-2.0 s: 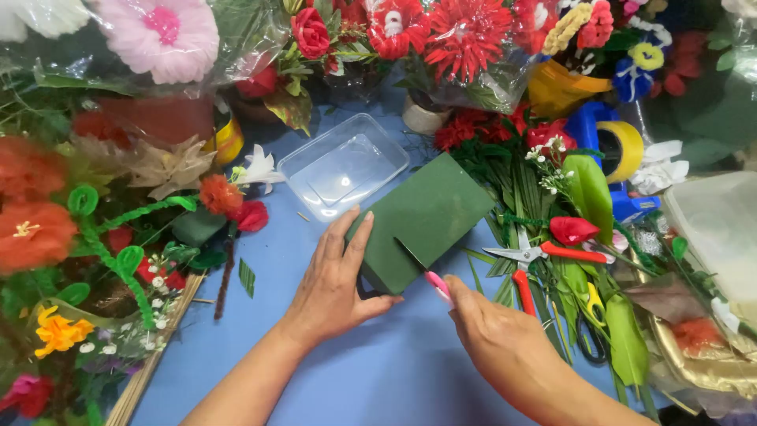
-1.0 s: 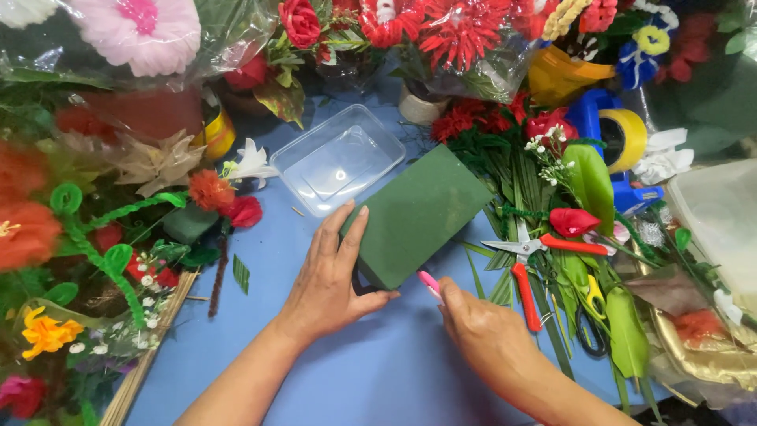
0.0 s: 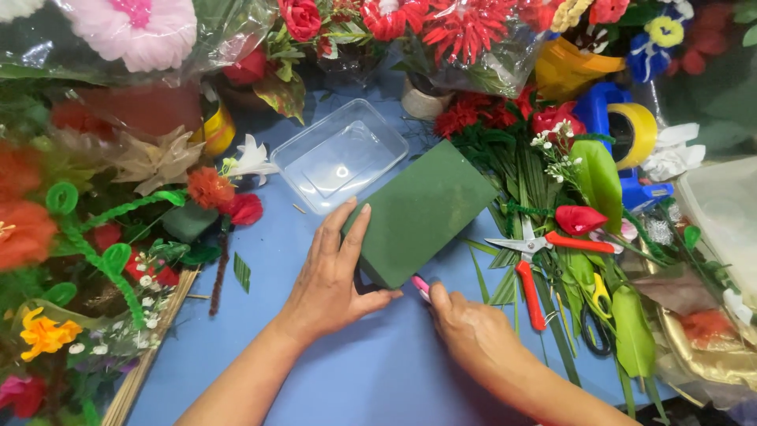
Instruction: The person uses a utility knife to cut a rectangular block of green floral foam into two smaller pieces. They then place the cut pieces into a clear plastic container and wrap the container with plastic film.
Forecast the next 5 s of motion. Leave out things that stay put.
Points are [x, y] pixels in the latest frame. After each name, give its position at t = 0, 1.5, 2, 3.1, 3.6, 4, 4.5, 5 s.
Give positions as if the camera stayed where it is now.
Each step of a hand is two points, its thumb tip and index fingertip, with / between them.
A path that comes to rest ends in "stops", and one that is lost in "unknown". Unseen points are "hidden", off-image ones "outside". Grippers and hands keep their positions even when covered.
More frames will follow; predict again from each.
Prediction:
large green floral foam block: [420, 213] [421, 234] [435, 251] [416, 253] stops
pink utility knife: [422, 286] [538, 203] [551, 204] [484, 224] [483, 223] [482, 219] [478, 223] [471, 230]
left hand: [398, 294]/[366, 210] [385, 295]/[353, 200] [377, 273]/[358, 205] [433, 362]/[429, 283] [423, 346]/[424, 281] stops
right hand: [437, 314]/[440, 305] [530, 209]/[520, 213] [546, 213]/[534, 215] [500, 243]/[491, 232] [498, 241]/[511, 241] [497, 238]/[513, 232] [490, 239]/[516, 240] [480, 244]/[502, 243]

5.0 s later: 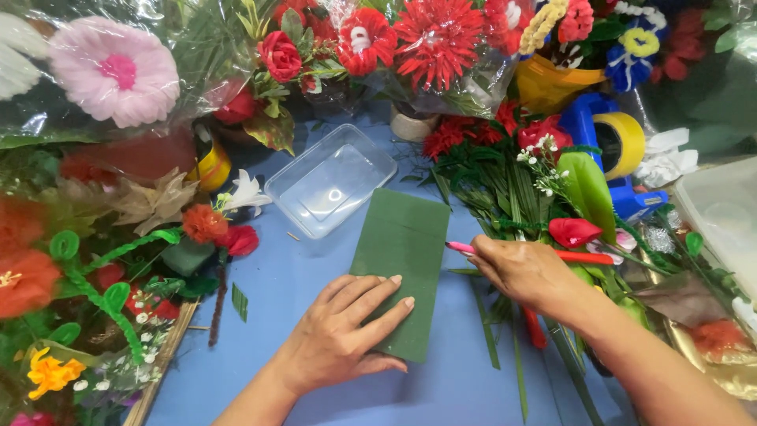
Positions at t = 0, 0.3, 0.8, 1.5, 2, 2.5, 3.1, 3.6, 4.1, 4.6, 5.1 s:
large green floral foam block: [399, 275] [399, 273] [398, 279] [399, 286] [399, 279] [387, 271] [381, 275] [363, 260] [355, 257] [358, 296] [405, 320]
small green floral foam piece: hidden hidden hidden hidden hidden hidden hidden hidden [413, 197] [397, 211] [397, 211]
pink utility knife: [461, 248] [455, 251] [453, 252] [458, 253] [471, 245] [454, 246] [459, 255] [436, 249] [431, 259] [442, 255] [451, 265]
left hand: [411, 370]/[407, 303] [411, 371]/[409, 302] [412, 372]/[407, 306] [401, 375]/[411, 299] [387, 355]/[378, 272] [371, 342]/[362, 258] [355, 339]/[356, 257] [332, 317]/[333, 244] [315, 311]/[320, 243] [324, 355]/[336, 273] [385, 392]/[396, 310]
right hand: [472, 262]/[494, 261] [462, 265]/[481, 262] [458, 263]/[475, 258] [463, 267]/[487, 267] [478, 263]/[503, 264] [452, 258]/[471, 258] [461, 271]/[486, 272] [440, 264]/[458, 265] [437, 266]/[451, 271] [450, 252]/[458, 243] [464, 249]/[454, 228]

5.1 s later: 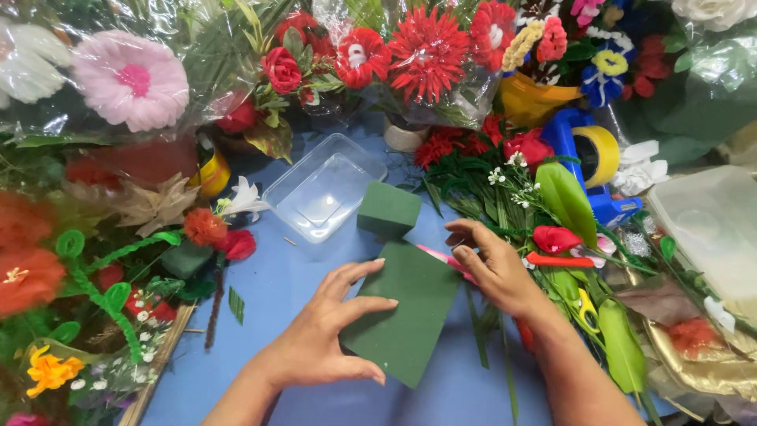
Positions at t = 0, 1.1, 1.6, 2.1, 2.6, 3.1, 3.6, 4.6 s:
large green floral foam block: [402, 312] [721, 204] [738, 210] [704, 211] stops
small green floral foam piece: [388, 209] [388, 209] [388, 209] [388, 209] [389, 207] [385, 179] [353, 211] [340, 210]
clear plastic container: [328, 187] [328, 187] [328, 187] [328, 187] [324, 187] [341, 206] [339, 206] [345, 208]
left hand: [383, 384]/[393, 306] [390, 329]/[381, 275] [389, 328]/[383, 274] [354, 283]/[343, 250] [343, 274]/[333, 243] [350, 280]/[338, 265] [345, 277]/[334, 260] [339, 268]/[321, 238]
right hand: [456, 250]/[446, 230] outside outside [732, 246]/outside [398, 227]/[394, 183] [413, 183]/[432, 161] [380, 216]/[391, 195] [377, 218]/[379, 197]

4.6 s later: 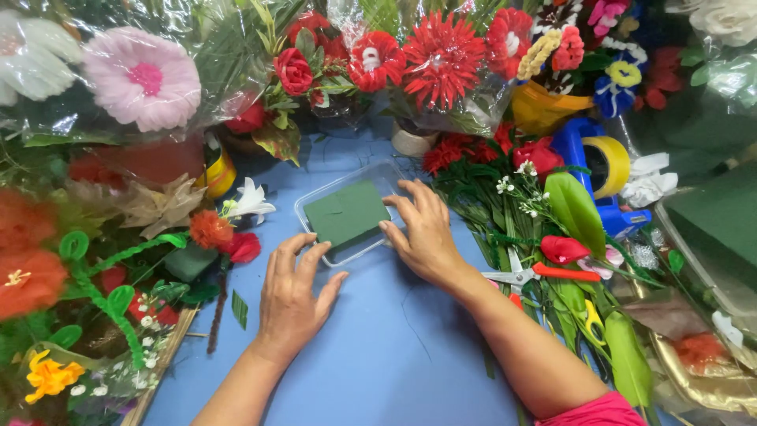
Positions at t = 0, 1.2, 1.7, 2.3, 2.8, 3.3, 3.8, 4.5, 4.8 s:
small green floral foam piece: [348, 214] [355, 217] [366, 204] [380, 188] [370, 199] [362, 199] stops
clear plastic container: [354, 213] [353, 217] [355, 216] [341, 224] stops
left hand: [344, 273]/[327, 243] [342, 277]/[332, 240] [339, 267]/[338, 260] [340, 272]/[342, 273] [344, 274]/[345, 273] stops
right hand: [383, 223]/[385, 201] [374, 244]/[371, 183] [377, 231]/[392, 175] [384, 208]/[413, 169] [367, 220]/[406, 196] [353, 230]/[384, 174] [343, 229]/[346, 182] stops

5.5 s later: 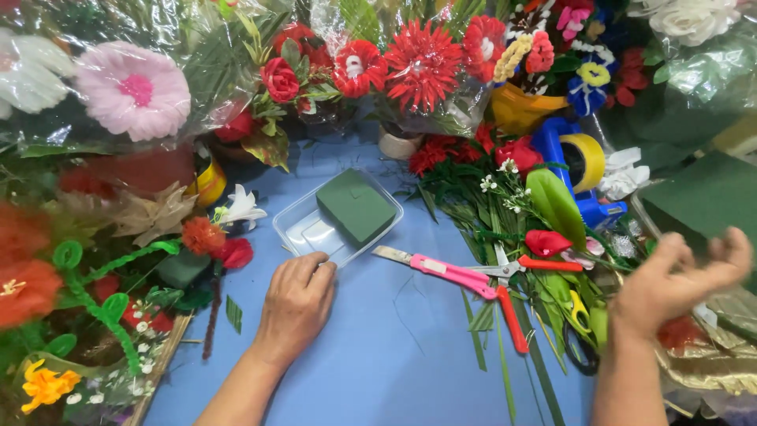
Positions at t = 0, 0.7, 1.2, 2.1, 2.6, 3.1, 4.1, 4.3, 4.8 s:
large green floral foam block: [707, 207] [707, 207] [707, 207] [707, 207] [707, 207] [707, 207] [716, 183] [708, 178] [701, 179]
small green floral foam piece: [355, 207] [355, 207] [347, 210] [345, 202] [341, 202] [324, 189] stops
clear plastic container: [338, 221] [338, 220] [331, 227] [330, 227] [330, 225] [330, 216] [315, 208] [316, 205] [318, 201]
left hand: [331, 274]/[331, 269] [334, 273]/[333, 262] [337, 281]/[349, 267] [338, 280]/[347, 267] [339, 281]/[348, 267] [327, 267]/[332, 260] [311, 258]/[309, 243] [312, 258]/[310, 242] [319, 261]/[317, 242]
right hand: [680, 242]/[732, 231] [652, 237]/[685, 222] [315, 223]/[330, 159] [335, 228]/[347, 159] [331, 235]/[348, 158] [545, 206]/[564, 187] [718, 205]/[739, 239] [722, 193]/[713, 200] [734, 184]/[715, 183]

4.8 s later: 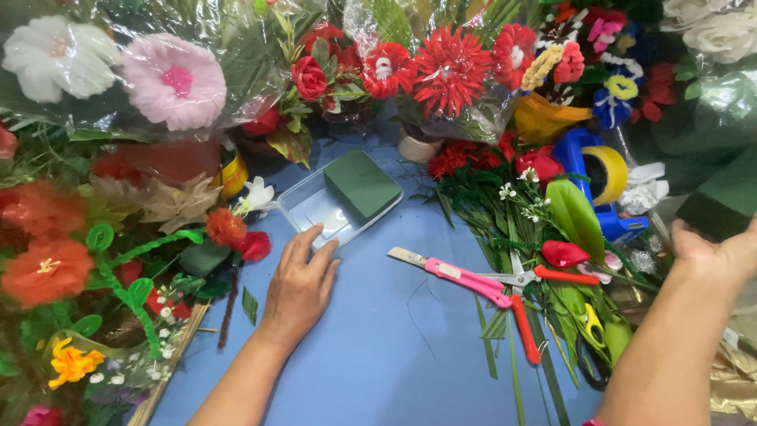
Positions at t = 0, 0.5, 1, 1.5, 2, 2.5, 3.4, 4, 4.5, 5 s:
large green floral foam block: [725, 199] [710, 198] [627, 252] [410, 244] [392, 239] [394, 247] [399, 239] [397, 240] [392, 243] [389, 246]
pink utility knife: [454, 273] [454, 273] [454, 273] [454, 273] [457, 279] [460, 268] [465, 277] [443, 285] [426, 293] [414, 295]
left hand: [334, 260]/[334, 241] [317, 254]/[320, 237] [313, 251]/[315, 238] [349, 298]/[342, 233] [357, 284]/[322, 229] [374, 296]/[333, 238] [390, 306]/[341, 241] stops
right hand: outside/[738, 203] [746, 224]/[717, 214] [606, 292]/[591, 261] [426, 270]/[402, 256] [444, 279]/[449, 246] [466, 280]/[468, 267] [468, 292]/[456, 285] [444, 307]/[449, 280] [441, 302]/[440, 281] [433, 299]/[439, 297]

